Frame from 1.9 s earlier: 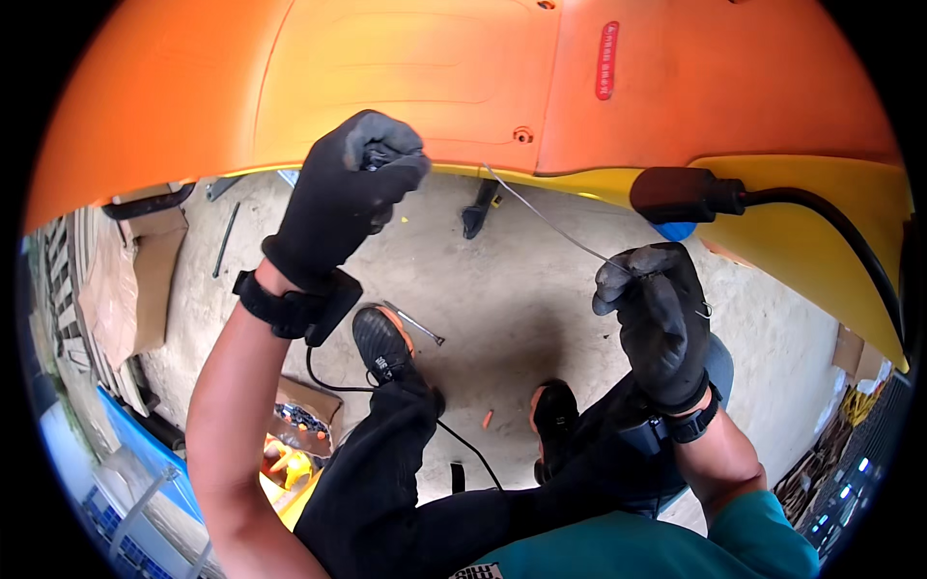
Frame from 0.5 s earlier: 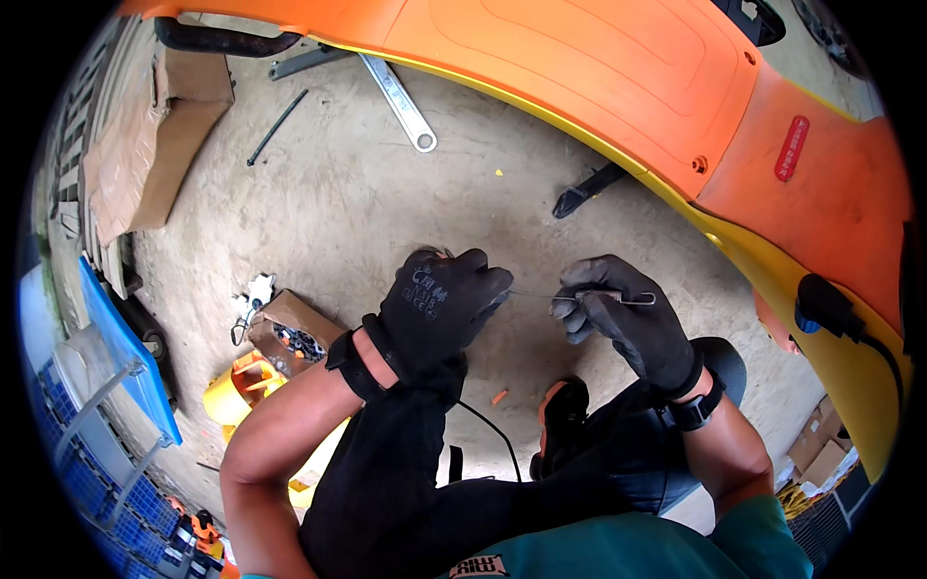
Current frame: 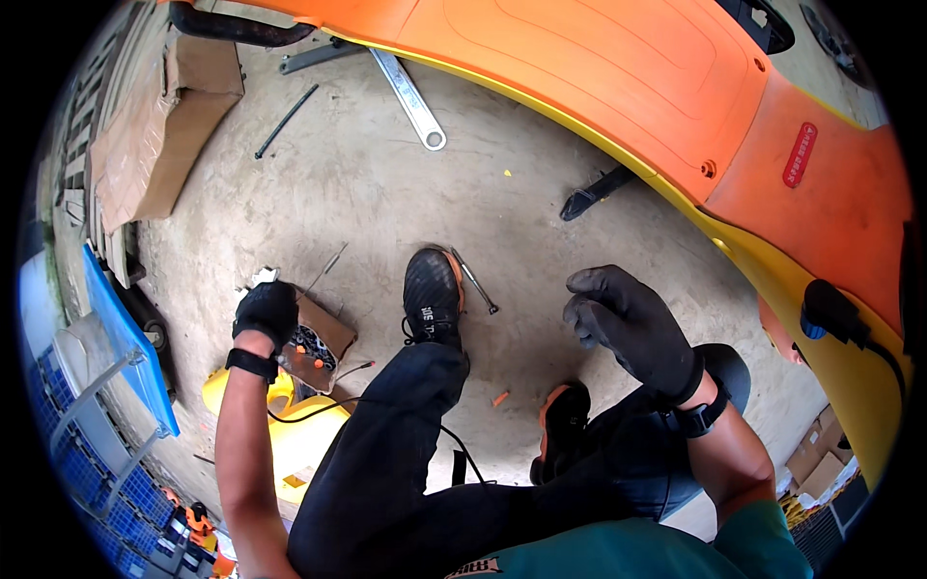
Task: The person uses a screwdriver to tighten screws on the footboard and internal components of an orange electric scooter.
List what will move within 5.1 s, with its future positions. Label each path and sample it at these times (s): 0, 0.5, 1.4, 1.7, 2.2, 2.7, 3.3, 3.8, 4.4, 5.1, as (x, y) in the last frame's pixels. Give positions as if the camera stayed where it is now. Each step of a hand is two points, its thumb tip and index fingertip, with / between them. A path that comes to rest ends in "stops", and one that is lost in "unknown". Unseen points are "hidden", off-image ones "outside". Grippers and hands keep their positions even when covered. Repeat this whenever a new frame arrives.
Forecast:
thin bent metal wire: (324, 271) (281, 344) hidden hidden hidden hidden hidden hidden hidden hidden
black socket with screwdriver bit: hidden hidden (397, 247) (480, 195) (733, 8) (759, 43) stops
left hand: (289, 303)/(287, 306) (283, 395)/(280, 396) (410, 265)/(413, 236) (489, 233)/(509, 174) (750, 27)/outside (761, 48)/(771, 44) (760, 40)/(776, 41) (756, 38)/(782, 45) (757, 46)/(783, 57) (763, 44)/(780, 48)
right hand: (586, 308)/(573, 288) (580, 315)/(571, 293) (585, 320)/(585, 296) (584, 320)/(584, 295) (594, 345)/(597, 318) (627, 376)/(634, 345) stops

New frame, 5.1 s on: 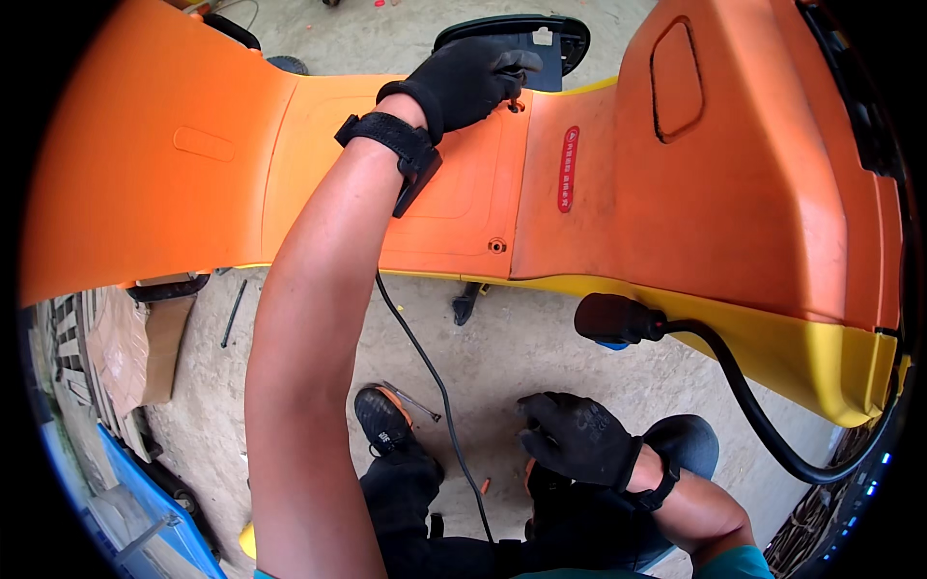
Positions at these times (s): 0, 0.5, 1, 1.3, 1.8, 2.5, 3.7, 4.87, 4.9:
silver metal screwdriver rod: (413, 401) (413, 401) (413, 401) (413, 401) (413, 401) (405, 393) (443, 353) (478, 195) (475, 191)
black socket with screwdriver bit: (516, 78) (516, 79) (514, 79) (517, 81) (516, 83) (486, 80) (523, 75) stops
left hand: (510, 84)/(536, 68) (498, 95)/(542, 75) (507, 83)/(530, 68) (516, 84)/(534, 70) (521, 73)/(531, 61) (486, 83)/(489, 66) (525, 81)/(516, 78) (516, 90)/(531, 74) (517, 92)/(532, 77)

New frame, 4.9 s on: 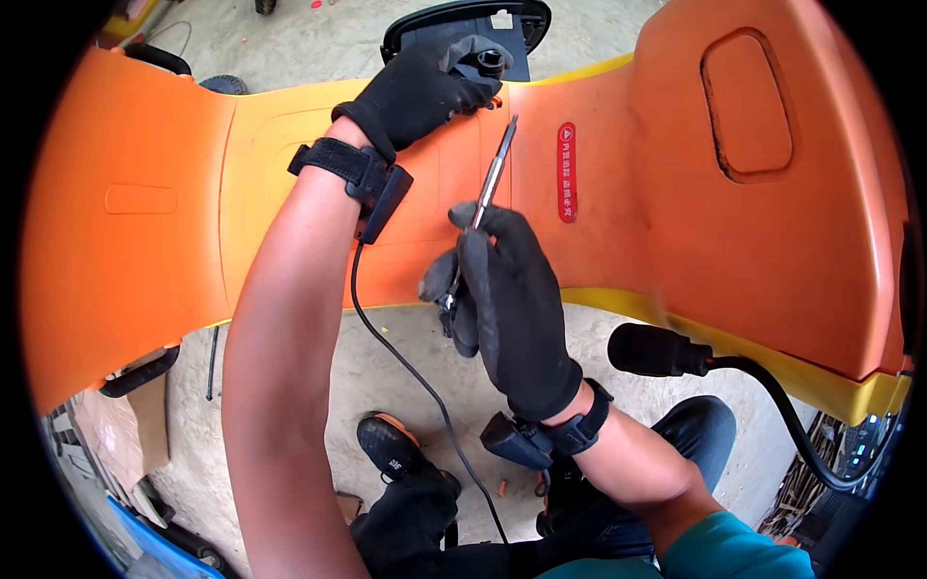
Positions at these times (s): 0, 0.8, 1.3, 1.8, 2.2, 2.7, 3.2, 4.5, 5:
silver metal screwdriver rod: (478, 217) (409, 115) (404, 61) (411, 57) (421, 58) (436, 105) (444, 129) (425, 151) (392, 185)
black socket with screwdriver bit: (490, 64) (490, 67) (497, 76) (497, 79) (508, 79) (508, 79) (508, 84) (484, 90) (506, 84)
left hand: (494, 86)/(507, 67) (493, 85)/(500, 88) (505, 104)/(506, 92) (489, 103)/(493, 90) (487, 96)/(495, 84) (491, 91)/(515, 75) (480, 64)/(508, 78) (470, 107)/(485, 88) (430, 133)/(410, 78)
right hand: (474, 233)/(449, 219) (381, 136)/(353, 119) (359, 45)/(336, 48) (323, 68)/(333, 59) (380, 59)/(365, 69) (431, 88)/(395, 99) (437, 125)/(411, 151) (492, 80)/(509, 59) (511, 55)/(514, 56)

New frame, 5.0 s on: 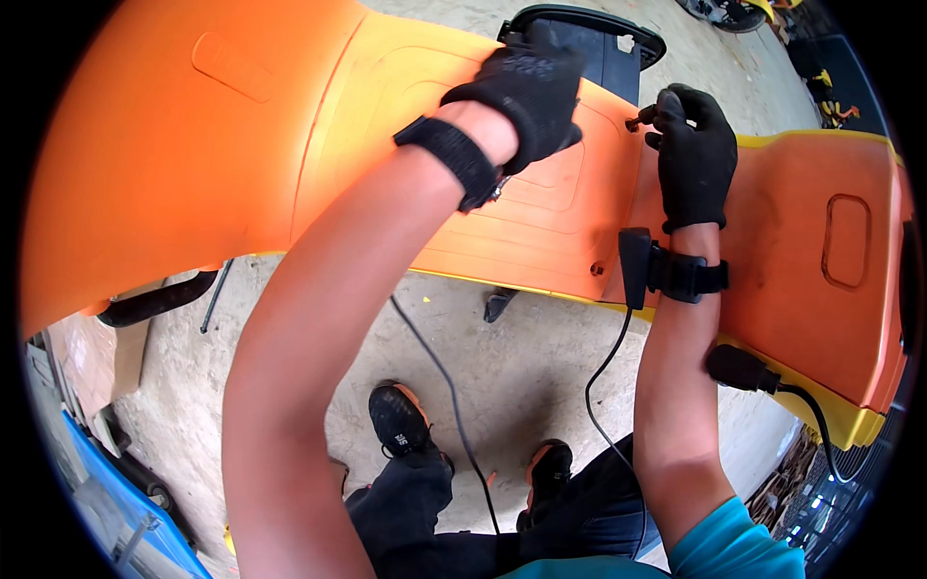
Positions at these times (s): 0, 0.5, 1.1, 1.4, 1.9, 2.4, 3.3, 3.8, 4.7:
silver metal screwdriver rod: (519, 162) (535, 134) (609, 69) (608, 63) (613, 62) (621, 83) (664, 136) (653, 109) (600, 92)
black socket with screwdriver bit: (650, 114) (655, 114) (661, 111) (663, 107) (664, 104) (664, 105) (659, 101) (661, 94) (657, 101)
left hand: (566, 126)/(563, 68) (525, 141)/(519, 136) (579, 60)/(603, 49) (585, 53)/(603, 40) (597, 51)/(611, 40) (585, 78)/(604, 62) (676, 235)/(653, 150) (633, 147)/(630, 113) (604, 95)/(601, 82)
right hand: (667, 94)/(664, 93) (674, 95)/(668, 93) (681, 100)/(676, 94) (684, 102)/(677, 93) (685, 104)/(674, 91) (683, 105)/(672, 90) (676, 103)/(661, 85) (673, 97)/(654, 85) (680, 102)/(660, 88)

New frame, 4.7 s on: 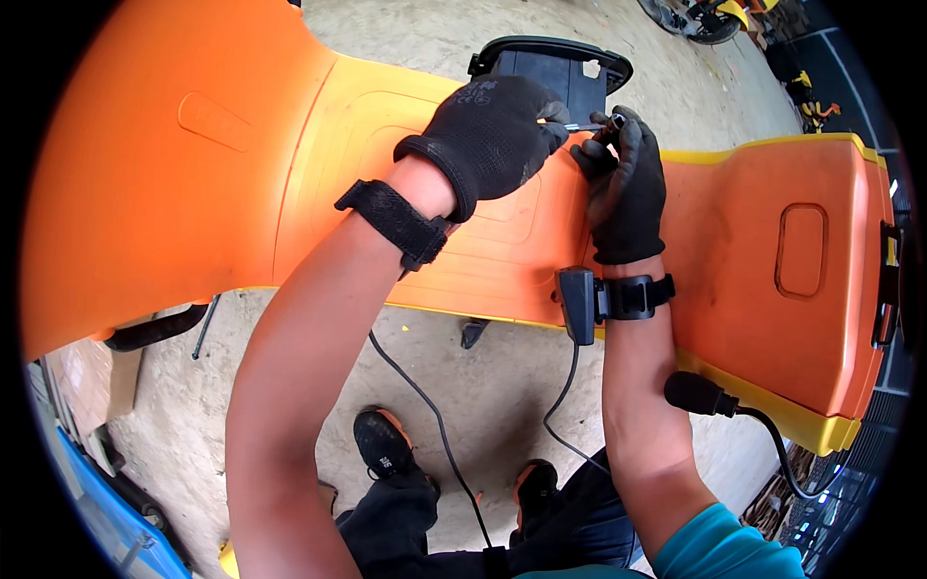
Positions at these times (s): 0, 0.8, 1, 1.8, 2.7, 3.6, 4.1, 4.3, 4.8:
silver metal screwdriver rod: (550, 124) (584, 150) (572, 150) (589, 150) (579, 208) (599, 227) (620, 234) (623, 233) (618, 243)
left hand: (553, 128)/(552, 114) (565, 171)/(567, 167) (550, 177)/(558, 165) (577, 169)/(576, 165) (598, 176)/(580, 183) (623, 152)/(632, 126) (623, 151)/(625, 126) (622, 152)/(624, 126) (611, 124)/(614, 113)
right hand: (635, 125)/(616, 112) (636, 126)/(617, 105) (633, 125)/(615, 106) (631, 125)/(615, 109) (563, 250)/(565, 242) (588, 268)/(571, 244) (635, 269)/(614, 245) (641, 269)/(618, 246) (622, 284)/(599, 273)

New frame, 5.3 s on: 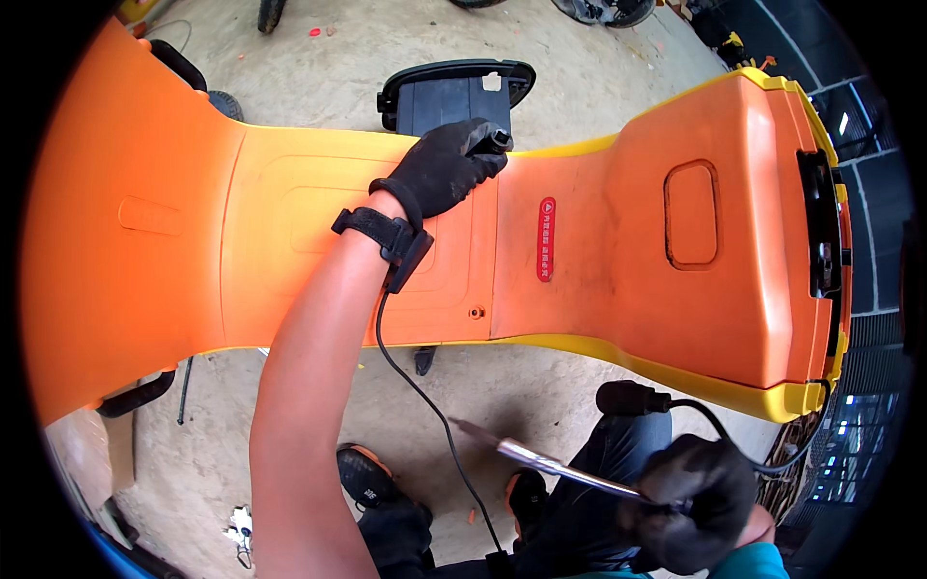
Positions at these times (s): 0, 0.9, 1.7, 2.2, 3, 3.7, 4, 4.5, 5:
silver metal screwdriver rod: (572, 473) hidden (521, 77) (521, 108) (493, 77) (507, 77) (494, 88) (483, 89) (452, 96)
black socket with screwdriver bit: (495, 140) (483, 146) (488, 147) (488, 159) (470, 153) (480, 153) (472, 153) (488, 160) (493, 168)
left hand: (503, 160)/(502, 147) (487, 161)/(488, 146) (489, 164)/(488, 153) (484, 172)/(486, 159) (475, 171)/(476, 158) (484, 172)/(482, 163) (477, 173)/(475, 164) (487, 180)/(483, 170) (494, 182)/(485, 171)
right hand: (642, 515)/(654, 491) outside (518, 7)/(520, 14) (519, 31)/(521, 42) (496, 47)/(498, 54) (503, 57)/(499, 68) (507, 77)/(495, 80) (466, 63)/(462, 75) (435, 67)/(410, 62)

